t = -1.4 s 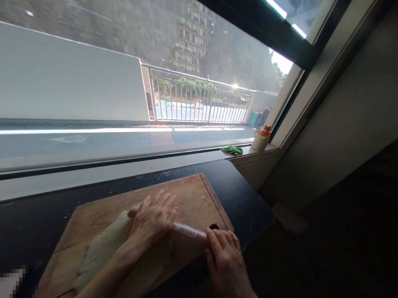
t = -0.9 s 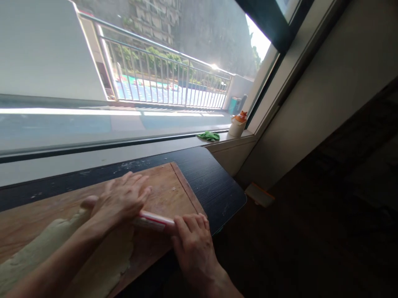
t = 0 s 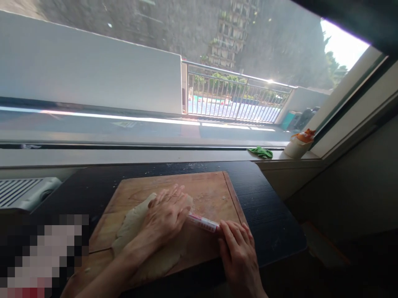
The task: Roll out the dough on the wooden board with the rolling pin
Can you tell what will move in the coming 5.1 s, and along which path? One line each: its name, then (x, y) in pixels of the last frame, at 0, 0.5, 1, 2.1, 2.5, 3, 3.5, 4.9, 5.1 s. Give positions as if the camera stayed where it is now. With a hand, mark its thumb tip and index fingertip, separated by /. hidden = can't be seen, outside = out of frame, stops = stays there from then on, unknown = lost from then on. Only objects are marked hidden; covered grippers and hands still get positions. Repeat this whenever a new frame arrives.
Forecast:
wooden rolling pin with red label: (192, 219) (193, 212) (161, 212) (156, 211) (153, 211) (149, 205) (154, 209) (156, 213) (149, 205)
left hand: (189, 205)/(190, 196) (189, 199)/(189, 189) (136, 237)/(139, 223) (130, 239)/(127, 221) (127, 243)/(128, 223) (124, 237)/(119, 222) (127, 239)/(125, 222) (128, 241)/(128, 224) (122, 237)/(119, 220)
right hand: (224, 237)/(220, 221) (220, 227)/(218, 215) (157, 182)/(161, 178) (157, 187)/(159, 180) (151, 188)/(154, 178) (148, 178)/(151, 172) (158, 185)/(158, 183) (160, 195)/(160, 192) (144, 182)/(150, 178)

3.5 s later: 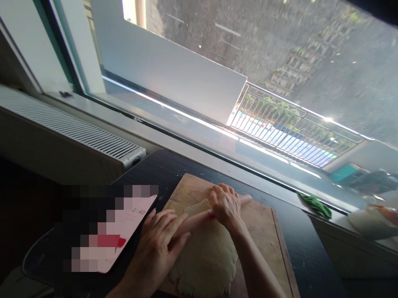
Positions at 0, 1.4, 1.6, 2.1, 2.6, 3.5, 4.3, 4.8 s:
wooden rolling pin with red label: (208, 215) (211, 221) (204, 208) (212, 222) (208, 211) (217, 220) (221, 229) (227, 205)
left hand: (184, 233)/(188, 216) (184, 236)/(191, 220) (182, 229)/(185, 212) (183, 234)/(193, 215) (185, 234)/(190, 214) (183, 238)/(195, 221) (182, 240)/(193, 221) (183, 234)/(187, 211)
right hand: (215, 193)/(212, 189) (218, 204)/(214, 200) (204, 183)/(206, 180) (219, 206)/(217, 200) (208, 183)/(210, 178) (223, 201)/(222, 194) (234, 225)/(231, 215) (224, 188)/(220, 191)

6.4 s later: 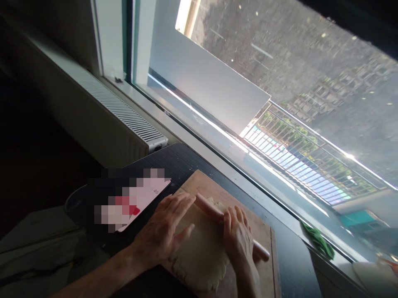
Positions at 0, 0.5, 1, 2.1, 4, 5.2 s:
wooden rolling pin with red label: (229, 223) (228, 223) (222, 246) (216, 208) (200, 246) (200, 238)
left hand: (189, 223)/(197, 199) (220, 207)/(217, 208) (194, 237)/(205, 228) (216, 192)/(211, 192) (187, 234)/(198, 216) (214, 207)/(216, 198)
right hand: (229, 216)/(229, 209) (231, 218)/(235, 208) (230, 275)/(233, 251) (228, 211)/(227, 206) unknown

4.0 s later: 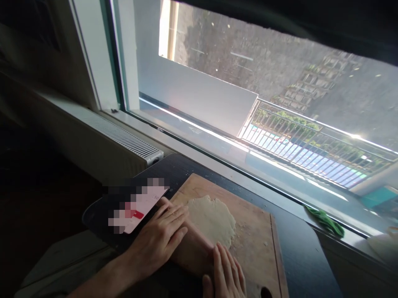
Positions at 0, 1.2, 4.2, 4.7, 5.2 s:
wooden rolling pin with red label: (198, 237) (199, 232) (204, 229) (196, 223) (212, 230)
left hand: (185, 228)/(193, 212) (208, 203)/(211, 196) (198, 292)/(203, 283) (180, 286)/(188, 281) unknown

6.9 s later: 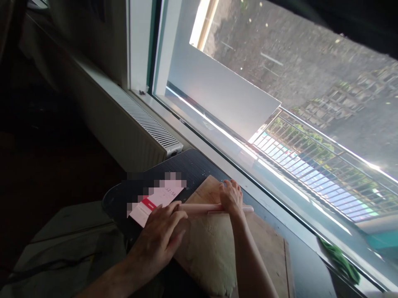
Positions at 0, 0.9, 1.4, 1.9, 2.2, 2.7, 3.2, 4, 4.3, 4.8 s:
wooden rolling pin with red label: (211, 208) (215, 211) (237, 212) (231, 221) (234, 208) (234, 225) (243, 221) (234, 226) (230, 240) (226, 248)
left hand: (180, 230)/(187, 218) (200, 217)/(208, 207) (232, 190)/(227, 193) (218, 210)/(220, 200) (232, 189)/(229, 185) (224, 206)/(222, 195) unknown
right hand: (223, 184)/(224, 182) (229, 193)/(227, 190) (256, 215)/(251, 215) (244, 238)/(250, 226) (256, 210)/(254, 212) (245, 253)/(254, 237) (258, 232)/(260, 227) (252, 251)/(257, 238) (242, 284)/(256, 258) (248, 271)/(244, 269)

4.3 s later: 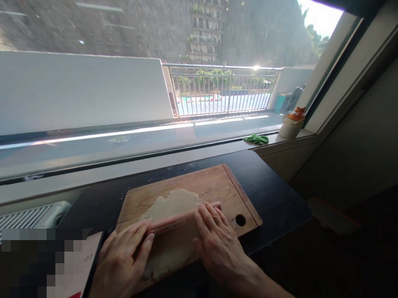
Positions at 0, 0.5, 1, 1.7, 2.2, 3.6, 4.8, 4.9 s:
wooden rolling pin with red label: (173, 223) (175, 230) (171, 222) (172, 226) (173, 209) (175, 217) (168, 212) (168, 210)
left hand: (152, 238)/(153, 219) (153, 247)/(154, 228) (150, 215)/(147, 225) (150, 216)/(147, 227) (150, 203)/(149, 214) (154, 210)/(151, 220) (151, 204)/(146, 216) (150, 205)/(146, 217)
right hand: (195, 238)/(195, 211) (195, 224)/(196, 225) (192, 195)/(195, 202) (192, 201)/(196, 207) (191, 189)/(195, 196) (193, 191)/(196, 198) (184, 193)/(190, 199) (185, 192)/(189, 198)

